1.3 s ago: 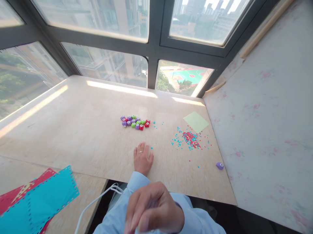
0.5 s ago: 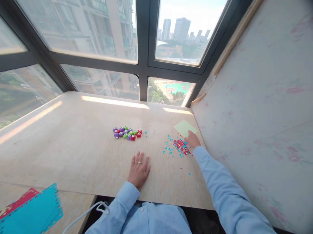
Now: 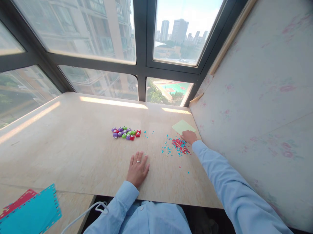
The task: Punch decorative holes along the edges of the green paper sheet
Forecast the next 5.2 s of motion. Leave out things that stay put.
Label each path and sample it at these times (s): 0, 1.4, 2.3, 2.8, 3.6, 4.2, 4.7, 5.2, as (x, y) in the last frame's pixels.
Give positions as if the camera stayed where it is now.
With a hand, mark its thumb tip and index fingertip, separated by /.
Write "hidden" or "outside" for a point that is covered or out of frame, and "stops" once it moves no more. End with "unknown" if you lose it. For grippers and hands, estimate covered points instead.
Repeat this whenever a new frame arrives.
light green paper sheet: (184, 127) (158, 141) (138, 166) (140, 164) (136, 176) (140, 170) stops
left hand: (147, 164)/(147, 155) (145, 165)/(144, 155) (131, 159)/(130, 156) (129, 160)/(128, 160) (130, 162)/(131, 163) (131, 161)/(132, 161) stops
right hand: (181, 136)/(184, 136) (174, 145)/(173, 146) (152, 178)/(146, 177) (158, 149)/(157, 145) (153, 158)/(152, 153) (158, 154)/(160, 148) (154, 157)/(152, 155) (156, 157)/(153, 156)

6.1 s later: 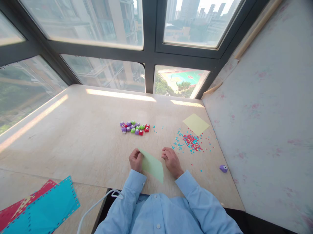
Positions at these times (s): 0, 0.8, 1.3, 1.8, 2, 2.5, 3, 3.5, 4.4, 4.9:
light green paper sheet: (152, 165) (163, 183) (165, 177) (154, 161) stops
bunch of colorful craft punches: (133, 127) (133, 127) (133, 127) (133, 127) (133, 127) (127, 126) (124, 129) (123, 131) (124, 139) (110, 145)
left hand: (141, 155)/(143, 155) (148, 153)/(147, 150) (158, 165)/(158, 154) (145, 140)/(139, 131) (150, 128)/(145, 120) (144, 126)/(140, 124) (138, 132)/(136, 127) (136, 132)/(132, 125) (129, 138)/(126, 130) (131, 134)/(132, 126)
right hand: (163, 154)/(162, 157) (189, 147)/(192, 145) (189, 148)/(191, 145) (171, 165)/(168, 160) (170, 165)/(166, 161) (171, 164)/(166, 162) (172, 164)/(167, 163) (172, 164)/(167, 163) (171, 164)/(167, 163) (169, 166)/(165, 161)

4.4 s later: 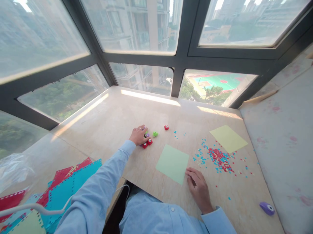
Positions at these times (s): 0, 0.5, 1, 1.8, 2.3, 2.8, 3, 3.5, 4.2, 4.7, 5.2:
red craft punch: (166, 127) (166, 127) hidden hidden (153, 138) (149, 139) (146, 140) (153, 158) (163, 159) (162, 160) (160, 159)
bunch of colorful craft punches: (146, 138) (138, 141) stops
left hand: (149, 138)/(148, 129) (152, 134)/(153, 127) (164, 134)/(168, 130) (150, 146)/(153, 146) (153, 141)/(153, 139) (149, 142)/(148, 139) (146, 142)/(145, 139) (154, 161)/(153, 153) (164, 160)/(162, 155) (163, 156)/(162, 160) (161, 153)/(162, 158)
right hand: (189, 176)/(185, 174) (187, 177)/(183, 170) (186, 184)/(181, 177) (189, 186)/(184, 181) (189, 187)/(185, 181) (189, 186)/(185, 181) (189, 185)/(185, 181) (192, 184)/(187, 179) (187, 178)/(182, 170) (183, 177)/(182, 164) (184, 174)/(182, 162)

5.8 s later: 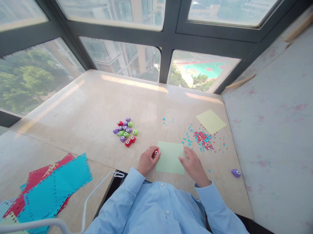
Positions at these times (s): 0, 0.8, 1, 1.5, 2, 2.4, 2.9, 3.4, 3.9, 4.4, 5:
light green paper sheet: (171, 157) (171, 162) (171, 164) (177, 155) (179, 153) (178, 152) (169, 155) (180, 167) (180, 166) (187, 151) (177, 157)
red craft punch: (156, 152) (158, 155) (157, 155) (156, 154) (156, 148) (158, 144) stops
left hand: (159, 153)/(159, 150) (161, 156)/(162, 152) (161, 156)/(161, 152) (160, 155)/(159, 151) (159, 150)/(157, 147) (162, 147)/(160, 142) (164, 153)/(167, 154) (171, 160)/(172, 160) (161, 154)/(162, 154) (159, 155)/(161, 155) (156, 146)/(156, 141)
right hand: (180, 156)/(182, 146) (184, 155)/(184, 151) (183, 153)/(181, 151) (171, 154)/(173, 145) (166, 165)/(170, 147) (169, 160)/(169, 153) (165, 164)/(165, 153) (192, 158)/(185, 154) (188, 159)/(187, 159) (193, 156)/(193, 157) (185, 150)/(183, 153)

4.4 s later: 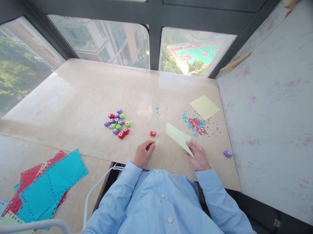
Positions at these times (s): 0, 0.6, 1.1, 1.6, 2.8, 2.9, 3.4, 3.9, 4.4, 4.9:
light green paper sheet: (179, 138) (169, 145) (170, 143) (170, 143) (169, 143) (168, 143) (166, 147) stops
left hand: (154, 145)/(155, 144) (150, 136)/(150, 131) (150, 136)/(151, 132) (150, 136)/(151, 132) (150, 136)/(151, 133) (150, 136)/(151, 133) (150, 136)/(151, 133) (150, 137)/(152, 132) (150, 136)/(151, 132) (151, 135)/(151, 132)
right hand: (186, 143)/(186, 144) (179, 138)/(178, 140) (178, 136)/(176, 137) (179, 137)/(177, 138) (178, 136)/(176, 138) (177, 135)/(176, 138) (176, 140)/(175, 143) stops

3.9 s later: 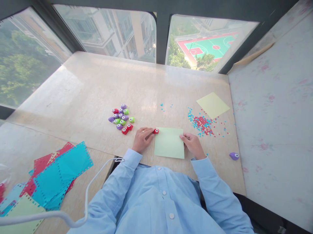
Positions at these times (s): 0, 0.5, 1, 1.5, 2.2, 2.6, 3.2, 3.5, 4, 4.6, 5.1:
left hand: (153, 134)/(155, 130) (154, 133)/(155, 129) (154, 132)/(155, 129) (154, 132)/(155, 127) (155, 128)/(149, 135) (158, 129)/(149, 135) (159, 130)/(150, 135) (159, 130)/(151, 133) (160, 130)/(152, 131) (160, 130)/(154, 131) (160, 130)/(154, 131)

